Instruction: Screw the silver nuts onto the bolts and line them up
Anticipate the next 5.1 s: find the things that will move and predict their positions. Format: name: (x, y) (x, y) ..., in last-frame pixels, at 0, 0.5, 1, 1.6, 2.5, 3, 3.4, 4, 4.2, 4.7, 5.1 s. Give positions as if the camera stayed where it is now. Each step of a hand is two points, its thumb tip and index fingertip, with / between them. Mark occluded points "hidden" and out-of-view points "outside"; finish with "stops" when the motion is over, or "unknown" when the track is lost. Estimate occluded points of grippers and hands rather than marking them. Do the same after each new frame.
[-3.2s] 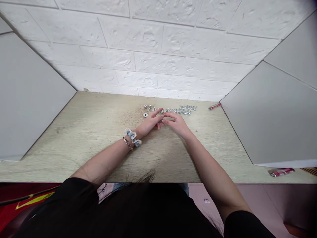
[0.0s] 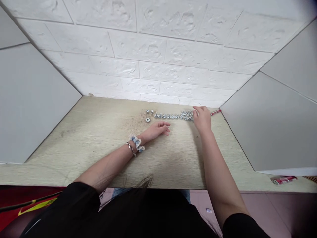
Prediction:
silver bolt: (184, 112) (184, 111) (183, 111) (168, 122) (168, 136) (167, 147) (167, 146) (162, 130) (160, 125) (159, 129) (159, 129)
large silver washer: (148, 120) (148, 120) (148, 120) (148, 120) (148, 120) (148, 119) (147, 119) (168, 117) (163, 125) (160, 132) (160, 132)
left hand: (169, 127)/(171, 126) (169, 127)/(171, 126) (167, 125)/(169, 125) (174, 138)/(165, 144) (174, 141)/(171, 148) (171, 158)/(169, 162) (173, 156)/(170, 161) (167, 124)/(163, 130) (162, 119)/(167, 126) (162, 120)/(169, 127) (164, 121)/(169, 126)
right hand: (195, 111)/(192, 107) (185, 111)/(182, 112) (185, 111)/(182, 112) (171, 121)/(168, 122) (158, 118)/(162, 125) (147, 122)/(148, 122) (148, 121)/(148, 121) (165, 121)/(164, 117) (163, 130)/(161, 126) (162, 132)/(159, 130) (161, 130)/(158, 129)

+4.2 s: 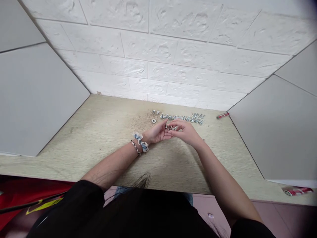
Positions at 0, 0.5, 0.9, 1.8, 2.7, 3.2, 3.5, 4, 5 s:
silver bolt: (167, 127) (166, 131) stops
large silver washer: (169, 127) (165, 133) stops
left hand: (168, 120)/(174, 128) (168, 121)/(175, 129) (170, 123)/(176, 128) (171, 128)/(173, 131) stops
right hand: (170, 132)/(167, 128) (168, 134)/(165, 131) (167, 132)/(164, 130) (157, 114)/(158, 116) (158, 115)/(157, 117) (157, 116)/(153, 118) (158, 116)/(155, 119) (157, 119)/(153, 120) (155, 118)/(154, 120)

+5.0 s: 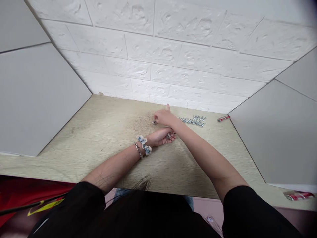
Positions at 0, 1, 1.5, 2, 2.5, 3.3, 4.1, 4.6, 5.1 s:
silver bolt: (169, 135) (169, 135) (168, 134) (166, 133) (166, 133) (167, 133) (167, 132) (169, 131) (173, 127)
small silver washer: hidden (158, 118) (163, 119) (167, 132) (168, 130) (170, 127) (170, 129) (171, 127) (174, 125)
left hand: (174, 132)/(175, 133) (174, 131)/(175, 134) (173, 126)/(175, 131) (168, 122)/(176, 128) (173, 124)/(179, 126) (172, 125)/(176, 127) (173, 126)/(178, 127) (171, 126)/(175, 127) (178, 129)/(173, 133)
right hand: (157, 119)/(156, 121) (161, 119)/(158, 120) (167, 117)/(164, 115) (167, 135)/(164, 131) (168, 133)/(168, 135) (171, 130)/(168, 134) (166, 135)/(167, 136) (172, 132)/(170, 136) (177, 125)/(175, 127)

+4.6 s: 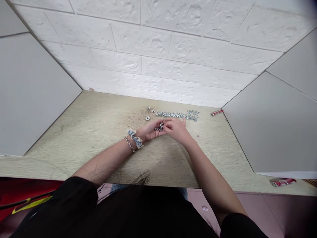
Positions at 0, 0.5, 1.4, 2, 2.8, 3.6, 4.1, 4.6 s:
left hand: (164, 121)/(168, 122) (170, 124)/(165, 128) (171, 128)/(166, 130) (169, 126)/(167, 127) (166, 122)/(169, 122) (165, 120)/(169, 121) (166, 120)/(171, 121) (166, 121)/(165, 122)
right hand: (164, 127)/(162, 131) (169, 120)/(167, 122) (166, 123)/(165, 124) (166, 122)/(166, 121) (159, 129)/(157, 129) (160, 128)/(158, 129) (155, 128)/(155, 129) (163, 121)/(162, 121)

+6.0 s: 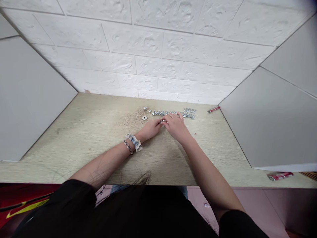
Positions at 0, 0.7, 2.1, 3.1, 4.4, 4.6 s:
left hand: (164, 124)/(167, 126) (163, 123)/(165, 127) (163, 125)/(165, 128) (163, 124)/(162, 130) (162, 123)/(164, 126) (162, 121)/(164, 123)
right hand: (163, 121)/(162, 122) (162, 120)/(163, 123) (159, 120)/(157, 115) (160, 118)/(164, 125) (159, 120)/(155, 117) (162, 119)/(156, 117)

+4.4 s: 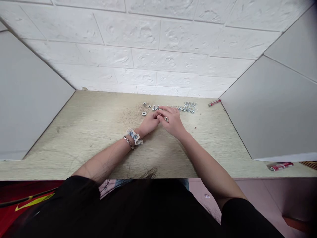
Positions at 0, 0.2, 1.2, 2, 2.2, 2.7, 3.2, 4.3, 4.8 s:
silver nut: (167, 120) (167, 120) (163, 115) (162, 115) (162, 115) (162, 114) (162, 114) (162, 114) hidden
left hand: (162, 118)/(163, 121) (162, 116)/(164, 118) (161, 117)/(163, 114) (161, 117)/(164, 115) (161, 117)/(163, 115) (162, 118)/(165, 116) (160, 117)/(163, 114) (162, 118)/(164, 115) (163, 119)/(166, 119)
right hand: (158, 116)/(155, 112) (161, 114)/(155, 112) (163, 116)/(158, 115) (162, 115)/(161, 117) (162, 114)/(163, 118) (162, 115)/(160, 117) (163, 116)/(158, 114) (163, 116)/(157, 114) (160, 115)/(163, 117)

